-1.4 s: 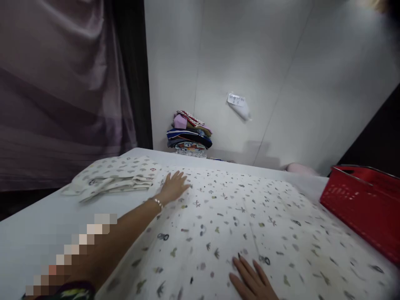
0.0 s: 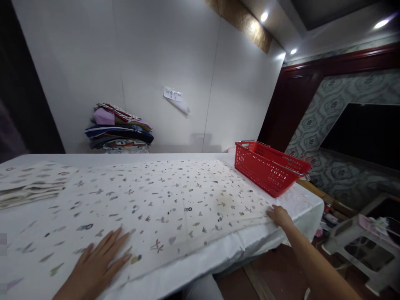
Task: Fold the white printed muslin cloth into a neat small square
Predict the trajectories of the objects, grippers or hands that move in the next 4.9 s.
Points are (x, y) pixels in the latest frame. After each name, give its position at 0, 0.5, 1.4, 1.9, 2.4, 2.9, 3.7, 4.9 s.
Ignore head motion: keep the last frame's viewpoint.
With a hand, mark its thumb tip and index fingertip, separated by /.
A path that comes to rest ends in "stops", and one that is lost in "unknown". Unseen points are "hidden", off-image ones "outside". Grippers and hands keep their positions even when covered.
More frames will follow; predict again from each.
white printed muslin cloth: (159, 204) (164, 206) (123, 220) (114, 224) (98, 224) (109, 218) (121, 220) (107, 227)
right hand: (269, 211)/(272, 208) (271, 210)/(276, 212) (139, 198)/(145, 196) (43, 297)/(50, 292) outside/(5, 242) outside outside (184, 257)/(180, 241)

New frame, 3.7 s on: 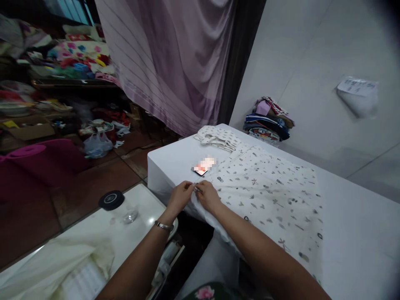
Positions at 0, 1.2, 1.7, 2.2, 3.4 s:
white printed muslin cloth: (267, 192) (258, 188) (261, 188) (274, 194) (308, 234)
left hand: (195, 184)/(194, 186) (201, 182)/(194, 180) (200, 179)/(195, 180) (213, 188)/(208, 190) (275, 290)/(277, 282)
right hand: (198, 192)/(193, 191) (309, 279)/(309, 260) (314, 284)/(304, 268) outside/(371, 280) outside

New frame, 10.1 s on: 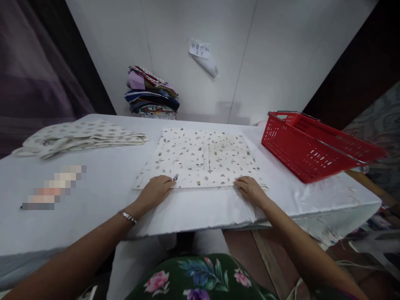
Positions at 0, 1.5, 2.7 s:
white printed muslin cloth: (201, 157) (202, 157) (204, 166)
left hand: (172, 189)/(176, 186) (156, 184)/(166, 182) (149, 152)/(150, 154)
right hand: (238, 188)/(233, 184) (256, 186)/(245, 178) unknown

